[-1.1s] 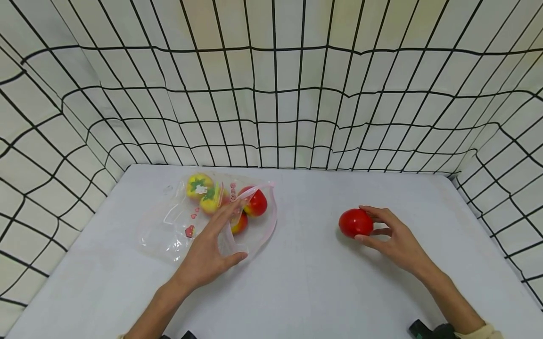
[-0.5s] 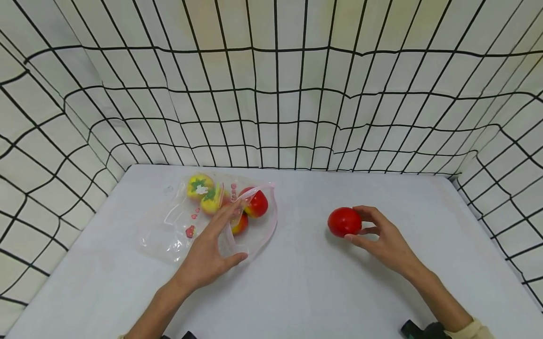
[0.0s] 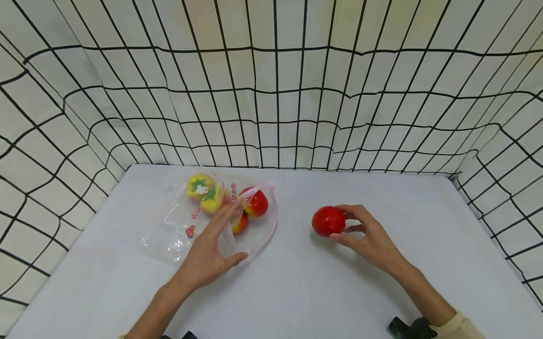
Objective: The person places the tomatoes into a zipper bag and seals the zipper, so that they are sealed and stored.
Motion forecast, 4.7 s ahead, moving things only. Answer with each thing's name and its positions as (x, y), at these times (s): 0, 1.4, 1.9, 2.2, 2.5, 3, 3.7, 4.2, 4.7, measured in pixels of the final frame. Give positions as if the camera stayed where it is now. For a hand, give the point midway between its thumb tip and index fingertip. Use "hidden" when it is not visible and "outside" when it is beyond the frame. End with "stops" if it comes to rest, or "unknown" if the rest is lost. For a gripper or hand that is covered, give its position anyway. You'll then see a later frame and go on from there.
red tomato: (328, 221) (301, 220) (291, 219) (283, 218) (281, 219) (272, 225) (257, 226) (257, 220) (262, 212)
right hand: (324, 222) (296, 221) (287, 220) (280, 220) (276, 220) (268, 224) (255, 223) (253, 221) (256, 213)

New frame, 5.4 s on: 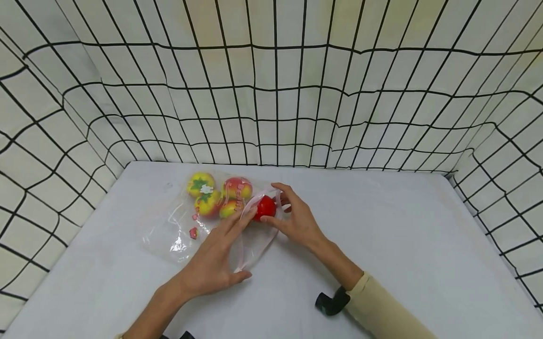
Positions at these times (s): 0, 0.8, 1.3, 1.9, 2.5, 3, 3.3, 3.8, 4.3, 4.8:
red tomato: (265, 208) (269, 206) (265, 217) (262, 219) (273, 212) (280, 210) (283, 209) (282, 210) (278, 225) (278, 227)
clear zipper bag of yellow-red tomatoes: (216, 212) (224, 208) (229, 202) (233, 201) (247, 197) (253, 197) stops
left hand: (244, 243) (231, 242) (224, 241) (213, 231) (212, 225) stops
right hand: (257, 202) (267, 199) (276, 198) (285, 200) (300, 199) (308, 202) (313, 204) (303, 200) (285, 212) (284, 220)

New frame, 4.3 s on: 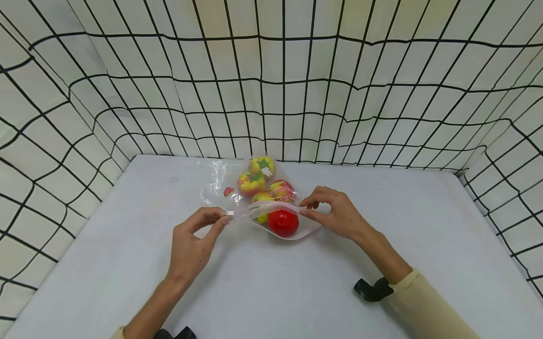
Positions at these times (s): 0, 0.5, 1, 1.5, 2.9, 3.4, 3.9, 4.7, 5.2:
red tomato: (283, 221) (283, 223) (286, 222) (288, 215) (286, 206) (290, 203) (293, 207) (299, 203) (298, 201)
clear zipper bag of yellow-red tomatoes: (259, 196) (260, 197) (260, 197) (259, 197) (259, 195) (263, 194) (265, 197) (270, 195) (270, 194)
left hand: (219, 217) (219, 217) (215, 215) (213, 210) (222, 211) (225, 215) (231, 217) stops
right hand: (291, 209) (290, 216) (301, 212) (304, 210) (298, 210) (309, 206) (315, 210) (323, 204) (311, 203)

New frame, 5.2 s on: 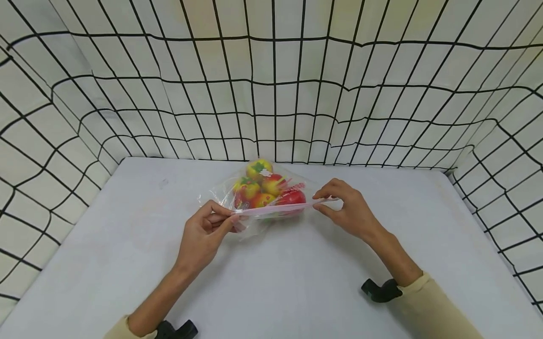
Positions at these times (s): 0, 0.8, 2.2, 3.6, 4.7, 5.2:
right hand: (304, 204) (266, 212) (243, 221) (249, 223) (256, 222) (259, 223)

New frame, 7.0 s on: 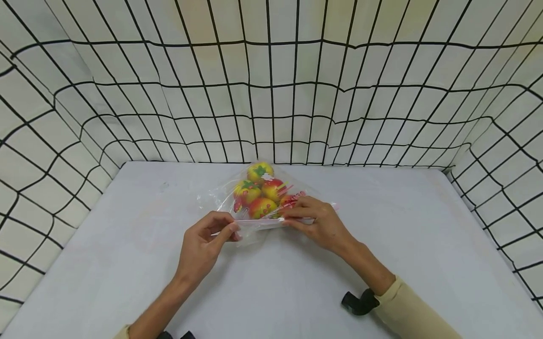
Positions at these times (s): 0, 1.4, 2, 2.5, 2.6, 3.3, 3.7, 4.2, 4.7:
right hand: (275, 222) (282, 221) (286, 221) (289, 221) (289, 221) (292, 219) (294, 218) (298, 217) (302, 215)

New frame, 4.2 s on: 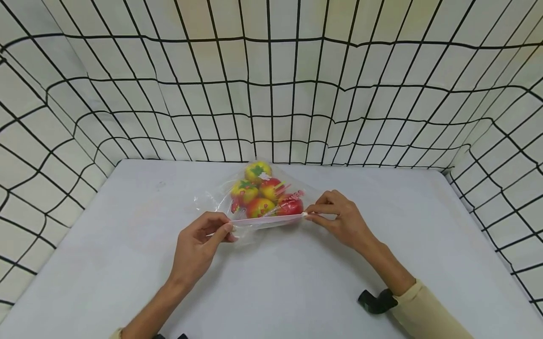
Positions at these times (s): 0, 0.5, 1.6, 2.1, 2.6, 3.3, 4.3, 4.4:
left hand: (222, 225) (222, 224) (221, 225) (220, 225) (219, 225) (217, 225) (241, 233) (247, 234)
right hand: (297, 217) (301, 216) (308, 213) (311, 211) (316, 209) (322, 206) (320, 198) (316, 199)

